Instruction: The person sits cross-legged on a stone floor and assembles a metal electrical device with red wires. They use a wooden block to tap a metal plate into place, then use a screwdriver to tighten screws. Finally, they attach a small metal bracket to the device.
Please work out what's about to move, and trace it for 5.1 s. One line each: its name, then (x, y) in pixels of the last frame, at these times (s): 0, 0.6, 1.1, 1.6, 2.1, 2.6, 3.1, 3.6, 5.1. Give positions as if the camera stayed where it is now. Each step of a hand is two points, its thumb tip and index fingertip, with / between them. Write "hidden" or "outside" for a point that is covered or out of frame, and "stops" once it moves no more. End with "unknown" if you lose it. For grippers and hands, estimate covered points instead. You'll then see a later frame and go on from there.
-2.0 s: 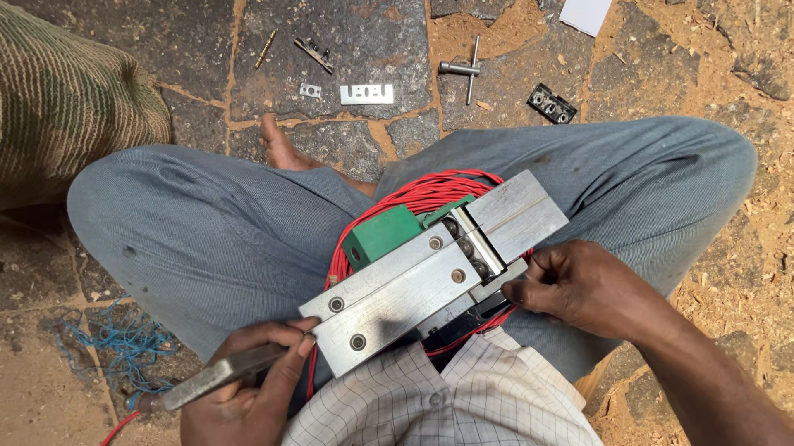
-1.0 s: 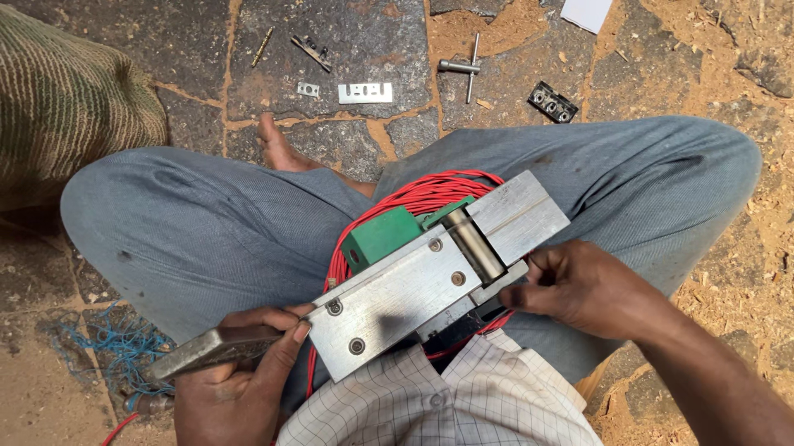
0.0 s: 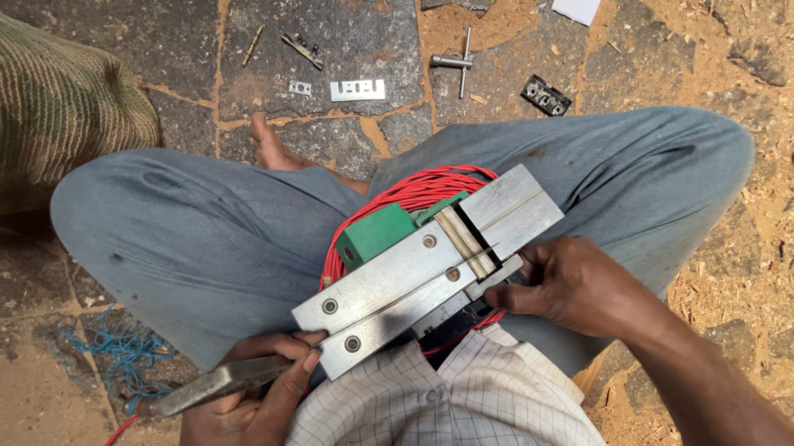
green and silver electric planer with coiled red cord: (423, 269) (423, 269) (424, 270) (424, 270) (421, 270) (421, 269) (434, 268) (455, 274) (442, 275)
metal try square: (270, 365) (272, 368) (253, 338) (253, 333) (245, 304) (301, 320) (286, 348) stops
wooden block: hidden hidden hidden hidden hidden hidden (701, 350) (654, 289) (701, 339)
left hand: (306, 364)/(304, 357) (307, 365)/(303, 358) (290, 328)/(287, 326) (290, 323)/(289, 322) (237, 318)/(237, 308) (300, 383)/(281, 427) (440, 211)/(441, 194) (462, 212)/(454, 211) (464, 206)/(462, 200)
right hand: (491, 297)/(534, 299) (497, 293)/(538, 305) (500, 289)/(541, 305) (494, 292)/(540, 303) (511, 295)/(537, 312) (621, 322)/(657, 321) (701, 315)/(746, 312) (637, 326)/(658, 236) (700, 292)/(727, 304)

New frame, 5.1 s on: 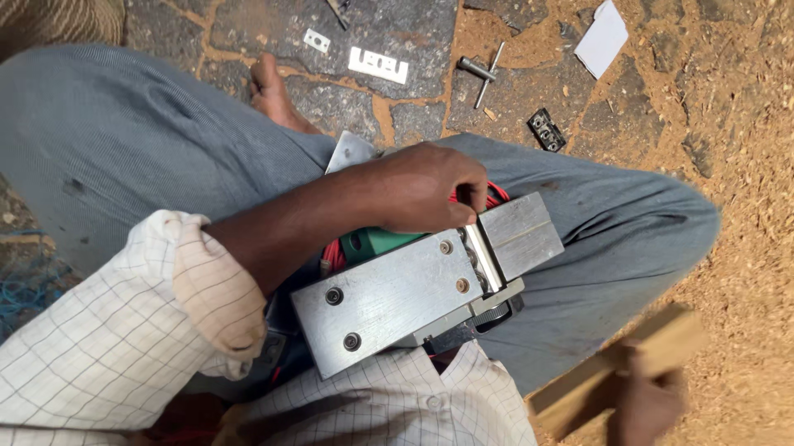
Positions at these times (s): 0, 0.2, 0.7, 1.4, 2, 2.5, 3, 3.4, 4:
metal try square: (273, 343) (273, 343) (273, 343) (123, 307) (241, 339) (262, 337) (267, 330) (254, 339) (253, 352)
wooden block: (614, 372) (522, 402) (543, 388) stops
left hand: (471, 219)/(468, 211) (435, 197)/(434, 183) (156, 355)/(170, 381) (63, 333)/(81, 329) (216, 334)/(208, 298) (254, 340)/(249, 314) (262, 329)/(254, 305) (245, 359)/(248, 334) (259, 362)/(257, 338)
right hand: (624, 333)/(639, 346) (534, 341)/(559, 351) (569, 300)/(568, 292) (491, 302)/(494, 319) (489, 297)/(499, 324) (476, 308)/(498, 323) (473, 307)/(494, 321) (486, 298)/(499, 317) (478, 300)/(502, 316)

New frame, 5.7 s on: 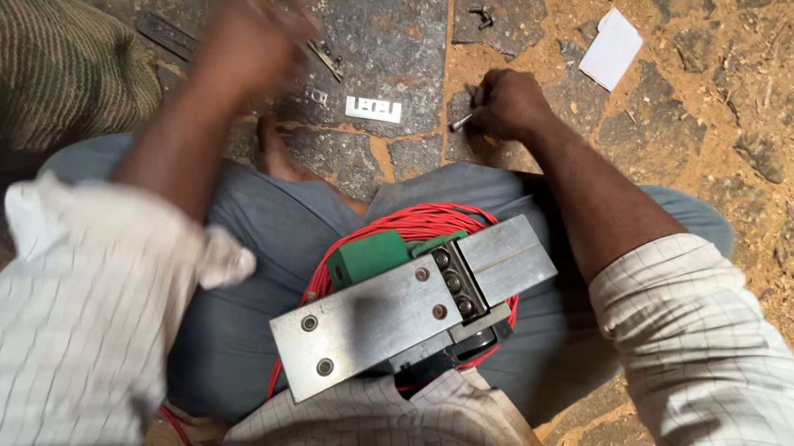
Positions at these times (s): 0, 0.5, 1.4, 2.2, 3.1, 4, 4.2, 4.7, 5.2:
green and silver electric planer with coiled red cord: (408, 302) (412, 316) (429, 349) (430, 352) (426, 337) (419, 364) (416, 354) (414, 326) (415, 330)
metal T-handle socket wrench: (469, 116) (513, 207) (502, 381) (496, 380) (473, 387) (469, 397) (467, 385) (498, 326) (492, 334)
left hand: (356, 65)/(350, 55) (442, 251)/(439, 212) (475, 285)/(459, 195) (478, 295)/(464, 206) (472, 439)/(449, 327) (475, 438)/(450, 330) (465, 424)/(449, 323) (468, 279)/(445, 268) (464, 275)/(448, 277)
right hand: (457, 114)/(466, 95) (546, 217)/(529, 206) (536, 398)/(509, 360) (530, 385)/(494, 352) (459, 412)/(482, 367) (450, 402)/(473, 378) (478, 390)/(487, 365) (523, 331)/(509, 312) (520, 329)/(480, 316)

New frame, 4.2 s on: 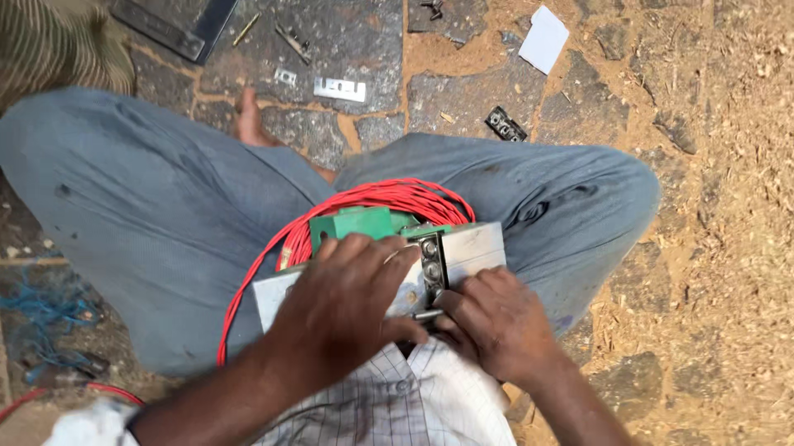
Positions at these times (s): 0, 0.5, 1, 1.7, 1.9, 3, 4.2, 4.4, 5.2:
green and silver electric planer with coiled red cord: (382, 275) (383, 271) (386, 275) (377, 254) (374, 253) (386, 187) (391, 265) (389, 261) (380, 240)
metal T-handle socket wrench: (432, 312) (458, 256) (454, 265) (463, 244) (461, 247) hidden (442, 221) (435, 213) (461, 209)
left hand: (429, 339)/(412, 250) (430, 227)/(409, 222) (426, 223)/(412, 228) (472, 212)/(451, 228) (458, 177)/(448, 185) (481, 129)/(478, 124) (429, 222)/(438, 198) (443, 186)/(428, 195) (439, 132)/(434, 145)
right hand: (443, 323)/(450, 298) (480, 265)/(466, 245) (477, 261)/(441, 251) (484, 177)/(471, 171) (536, 176)/(439, 133) (446, 207)/(439, 180) (449, 237)/(425, 219) (448, 229)/(430, 206) (523, 106)/(409, 119)

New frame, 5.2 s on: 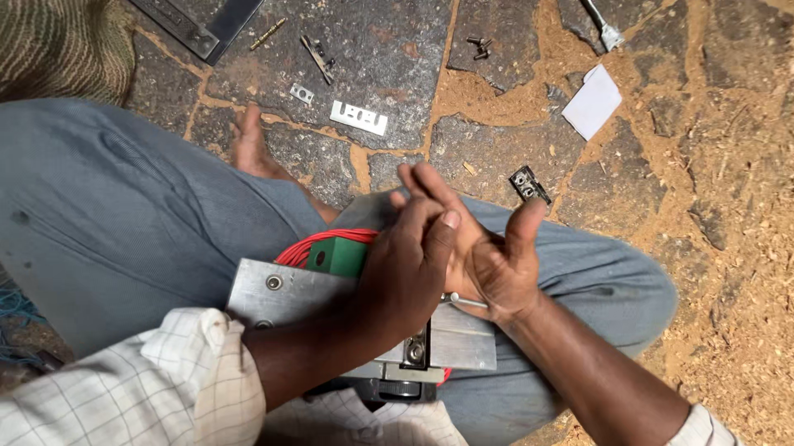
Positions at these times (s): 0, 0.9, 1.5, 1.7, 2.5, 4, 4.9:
green and silver electric planer with coiled red cord: (363, 317) (366, 248) (366, 312) (361, 311) (365, 306) (350, 317) (350, 317)
metal T-handle socket wrench: (459, 300) (447, 282) (439, 271) (426, 277) (443, 306) (412, 341) (424, 363)
left hand: (453, 213)/(445, 217) (497, 175)/(489, 200) (456, 236)/(428, 227) (441, 276)/(424, 255) (418, 279)/(420, 271) (410, 373)/(383, 306) (409, 325)/(385, 299)
right hand: (553, 209)/(424, 179) (478, 241)/(461, 258) (444, 287)/(452, 280) (444, 278)/(455, 279) (462, 315)/(456, 302) (417, 348)/(421, 346) (437, 367)/(438, 359)

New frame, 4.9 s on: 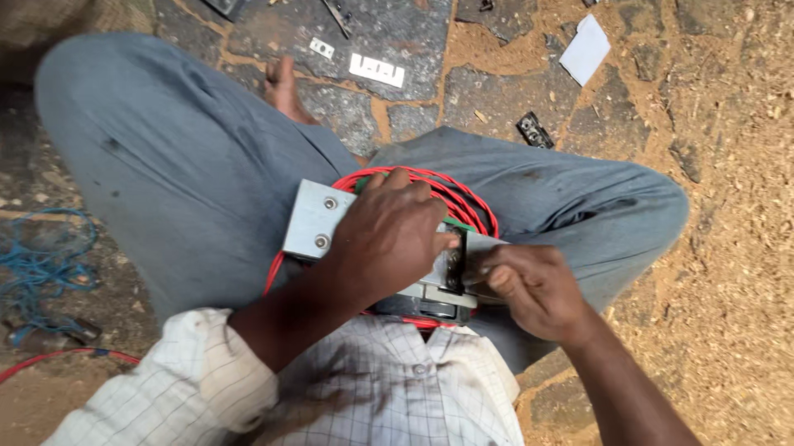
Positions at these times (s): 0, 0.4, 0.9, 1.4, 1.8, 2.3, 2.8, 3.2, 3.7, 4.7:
green and silver electric planer with coiled red cord: (399, 245) (396, 247) (395, 247) (397, 246) (392, 248) (397, 262) (388, 245) (377, 253) (380, 262) (395, 248)
metal T-handle socket wrench: (474, 275) (468, 277) (461, 279) (481, 301) (466, 299) (458, 339) (459, 280) (470, 272) (464, 335) hidden
left hand: (456, 245)/(430, 226) (467, 291)/(427, 234) (462, 322)/(432, 230) (467, 292)/(436, 228) (463, 352)/(423, 247) (461, 380)/(446, 232) (430, 217)/(393, 181) (397, 243)/(391, 175) (374, 248)/(365, 172) (358, 179)/(346, 119)
right hand: (490, 272)/(483, 274) (475, 309)/(476, 292) (474, 320)/(472, 292) (481, 323)/(482, 284) (456, 326)/(467, 289) (446, 337)/(451, 306) (451, 331)/(464, 295) (441, 314)/(482, 285) (435, 331)/(458, 325) (562, 298)/(570, 296)

